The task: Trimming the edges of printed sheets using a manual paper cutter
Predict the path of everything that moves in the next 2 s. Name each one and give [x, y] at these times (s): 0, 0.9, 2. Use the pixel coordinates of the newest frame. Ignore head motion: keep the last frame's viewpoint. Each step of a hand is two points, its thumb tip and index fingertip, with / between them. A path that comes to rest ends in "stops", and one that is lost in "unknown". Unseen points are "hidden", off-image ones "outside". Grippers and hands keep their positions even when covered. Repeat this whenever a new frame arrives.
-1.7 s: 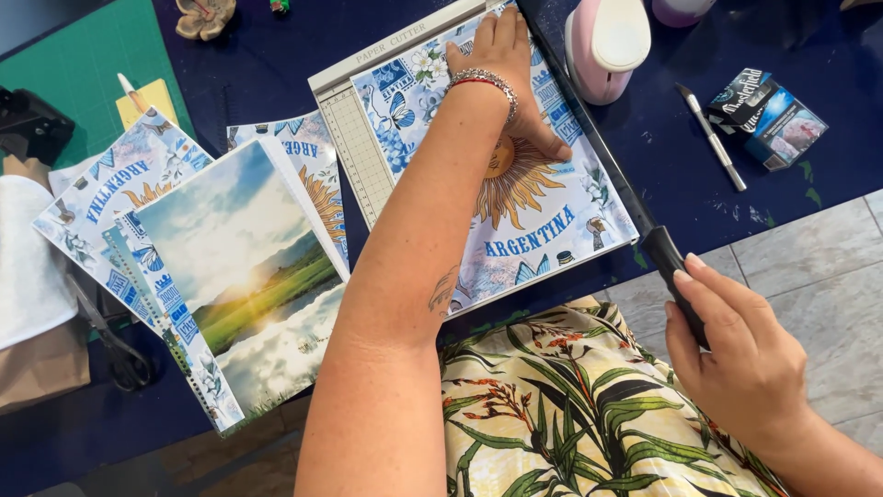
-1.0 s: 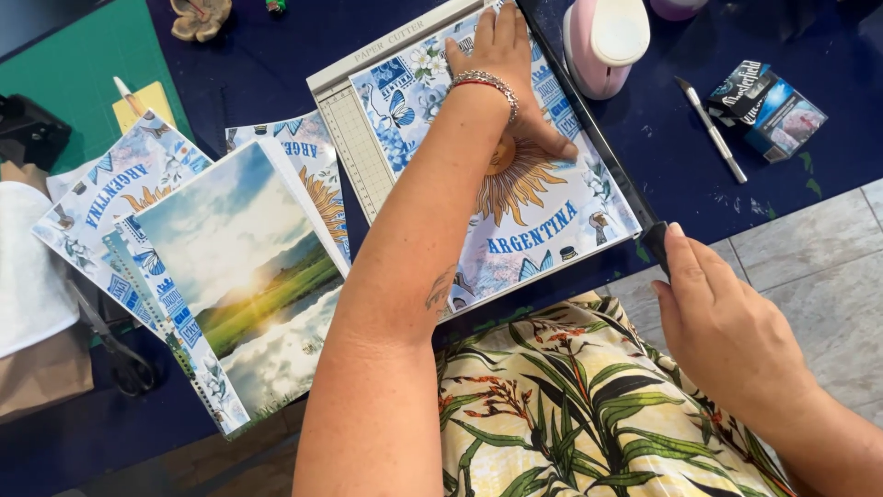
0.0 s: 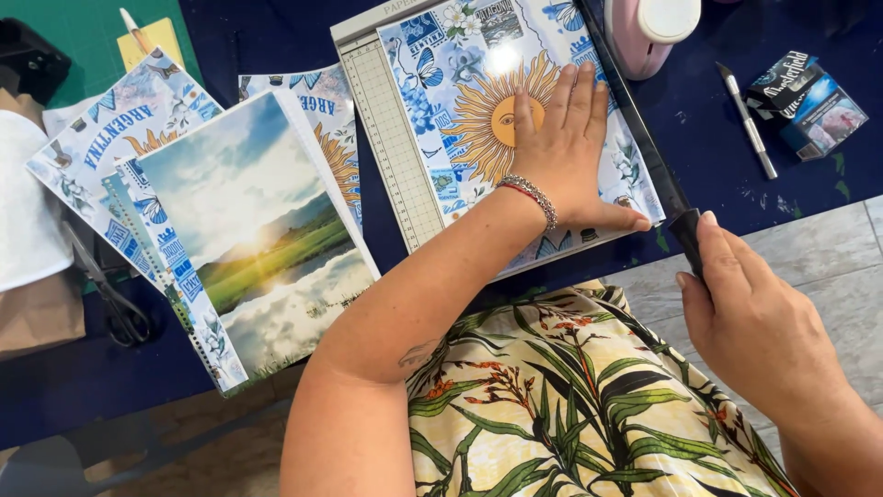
paper cutter blade arm with black handle: [662, 177] [656, 188] [777, 20]
Argentina sun printed sheet: [517, 121] [516, 121] [533, 199]
left hand: [651, 229]/[602, 84] [650, 225]/[603, 82] [546, 191]/[503, 111]
right hand: [691, 281]/[708, 217] [676, 273]/[690, 224] outside

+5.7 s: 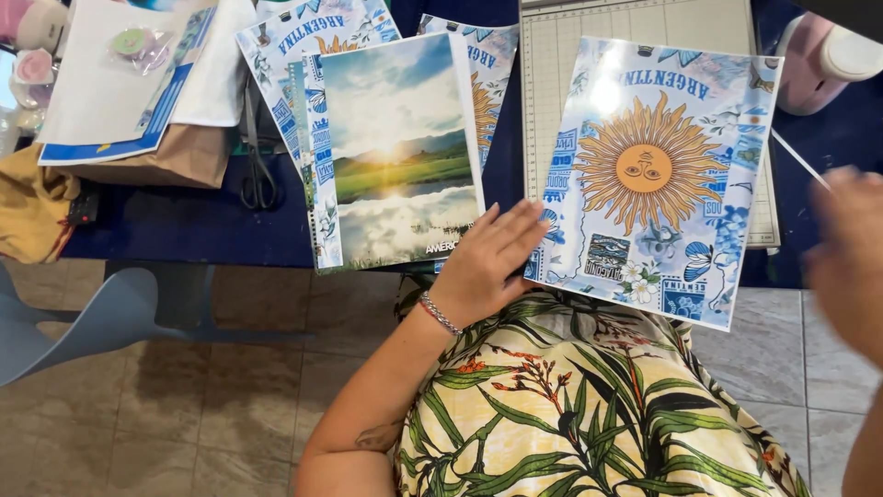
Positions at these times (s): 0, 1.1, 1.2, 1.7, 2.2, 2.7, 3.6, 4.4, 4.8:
Argentina sun printed sheet: [648, 177] [659, 184] [656, 182] [628, 275] [622, 105] [609, 141] [605, 141] [586, 165] [586, 165]
spiral notebook with landscape cover: [395, 152] [395, 152] [395, 152] [395, 152] [395, 152] [390, 154] [391, 159] [376, 139] [336, 105]
narrow blue patterned paper strip: [322, 163] [322, 163] [322, 163] [322, 163] [310, 153] [318, 147] [314, 149] [299, 130] [232, 135]
thin white paper offcut: [803, 162] [754, 221] [754, 221] [754, 221] hidden hidden hidden hidden hidden
left hand: [536, 286]/[549, 224] [488, 300]/[480, 279] [512, 297]/[507, 269] [474, 353]/[480, 344] [334, 219]/[298, 195] [350, 214]/[300, 195] [345, 216]/[307, 211] [328, 205]/[301, 176] [311, 206]/[273, 193]
right hand: [796, 266]/[781, 198] [739, 261]/[707, 241] [732, 262]/[703, 242] [785, 343]/[763, 294] [724, 53]/[713, 58] [671, 73]/[685, 40] [671, 81]/[689, 47] [511, 295]/[496, 259] [410, 194]/[417, 166]

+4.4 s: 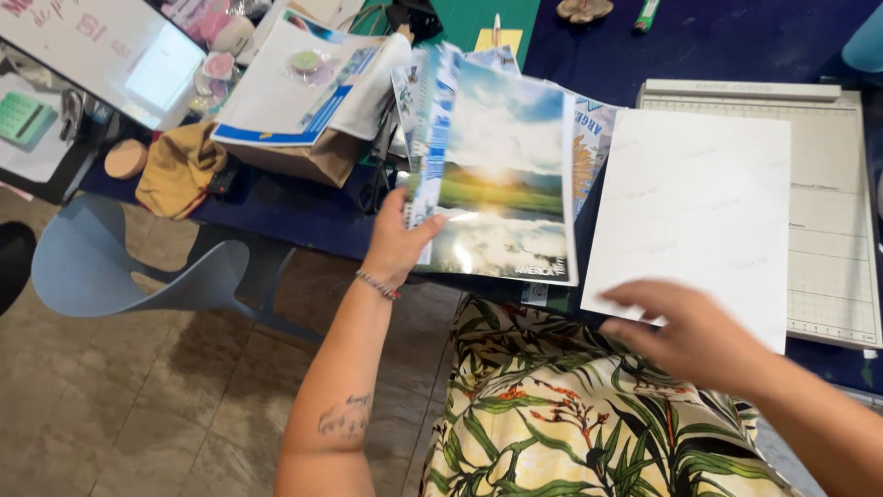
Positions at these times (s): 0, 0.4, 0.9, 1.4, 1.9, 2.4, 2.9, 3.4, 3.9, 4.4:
spiral notebook with landscape cover: [497, 173] [484, 137] [628, 104] [490, 197] stops
narrow blue patterned paper strip: [435, 152] [388, 144] [345, 182] [346, 198] [508, 185] [562, 184] [556, 163] stops
left hand: [442, 219]/[423, 190] [438, 215]/[407, 197] [379, 221]/[377, 204] [366, 245]/[365, 228] [529, 243]/[523, 199] [564, 259]/[557, 211] [572, 262]/[555, 200] stops
right hand: [608, 333]/[594, 298] [546, 218]/[546, 199] [681, 122]/[689, 101] [472, 275]/[444, 244] [543, 342]/[537, 301] [716, 333]/[735, 285] [708, 350]/[713, 293] [718, 349]/[719, 299] stops

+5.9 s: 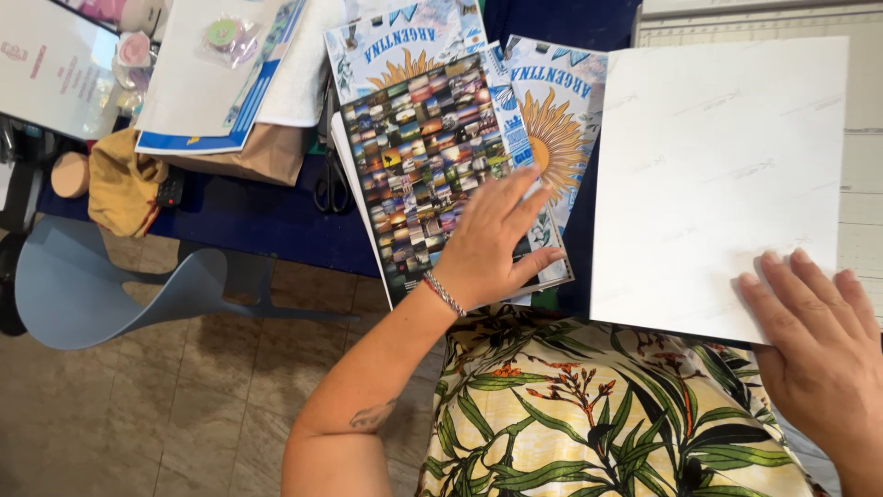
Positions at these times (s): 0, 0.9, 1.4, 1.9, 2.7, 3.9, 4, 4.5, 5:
Argentina sun printed sheet: [720, 191] [434, 165] [421, 198] [435, 198] [456, 189] stops
spiral notebook with landscape cover: [444, 179] [444, 179] [444, 179] [455, 221] [456, 201] [472, 194] stops
left hand: [562, 254]/[553, 188] [374, 204]/[363, 172] [360, 223]/[351, 197] [376, 216]/[367, 187] [386, 222]/[354, 183] [421, 246]/[386, 204] [421, 246]/[386, 204] stops
right hand: [768, 332]/[746, 279] [578, 305]/[583, 232] [534, 340]/[540, 260] [533, 347]/[551, 260] [545, 329]/[556, 244] [606, 263]/[588, 227] [590, 273]/[573, 231] [571, 309]/[548, 271] [571, 305]/[545, 272]

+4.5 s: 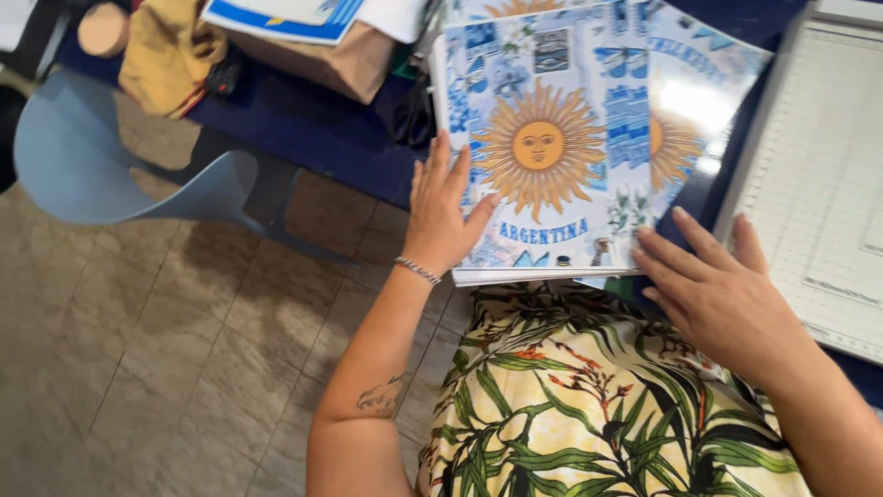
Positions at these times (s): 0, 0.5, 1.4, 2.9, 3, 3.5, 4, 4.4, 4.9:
spiral notebook with landscape cover: [545, 159] [545, 159] [545, 159] [543, 160] [543, 159] [546, 154] [543, 154] [567, 150] [805, 13]
narrow blue patterned paper strip: [635, 135] [635, 135] [635, 135] [635, 135] [635, 135] [632, 138] [631, 142] [642, 160] [685, 163]
left hand: [496, 197]/[469, 145] [490, 194]/[463, 144] [489, 197]/[464, 147] [485, 218]/[452, 163] [482, 231]/[449, 178] [491, 270]/[450, 213] [439, 243]/[434, 224] [439, 207]/[474, 193] [644, 90]/[672, 134]
right hand: [647, 295]/[634, 252] [647, 291]/[628, 252] [645, 293]/[626, 253] [641, 283]/[638, 237] [638, 273]/[646, 212] [618, 181]/[645, 135] [542, 288]/[557, 201] [562, 238]/[552, 196] [880, 125]/outside

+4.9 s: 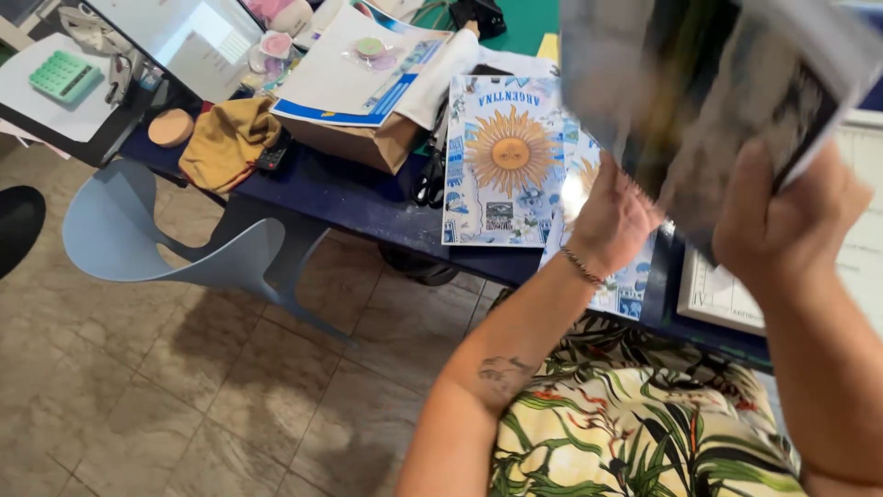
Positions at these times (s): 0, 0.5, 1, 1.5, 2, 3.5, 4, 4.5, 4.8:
Argentina sun printed sheet: [525, 201] [505, 205] [512, 213] [421, 236] [370, 238] hidden hidden hidden hidden
spiral notebook with landscape cover: [704, 104] [537, 201] [528, 213] [397, 253] [350, 251] [546, 190] [498, 182] stops
narrow blue patterned paper strip: [643, 192] [680, 189] [680, 189] [680, 189] [680, 189] [680, 189] [680, 189] [680, 189] hidden
Argentina sun printed sheet: [506, 159] [506, 159] [506, 159] [506, 159] [513, 153] hidden [646, 169] [578, 169] [598, 155]
left hand: [605, 151]/[631, 179] [467, 182]/[508, 169] [417, 226]/[445, 207] [433, 230]/[451, 214] [388, 241]/[399, 217] [519, 188]/[493, 151] [562, 244]/[553, 209] [522, 246]/[520, 226] [531, 278]/[524, 250]
right hand: [757, 146]/[774, 167] [562, 320]/[541, 281] [563, 322]/[538, 284] [524, 369]/[493, 303] [483, 231]/[483, 215] unknown

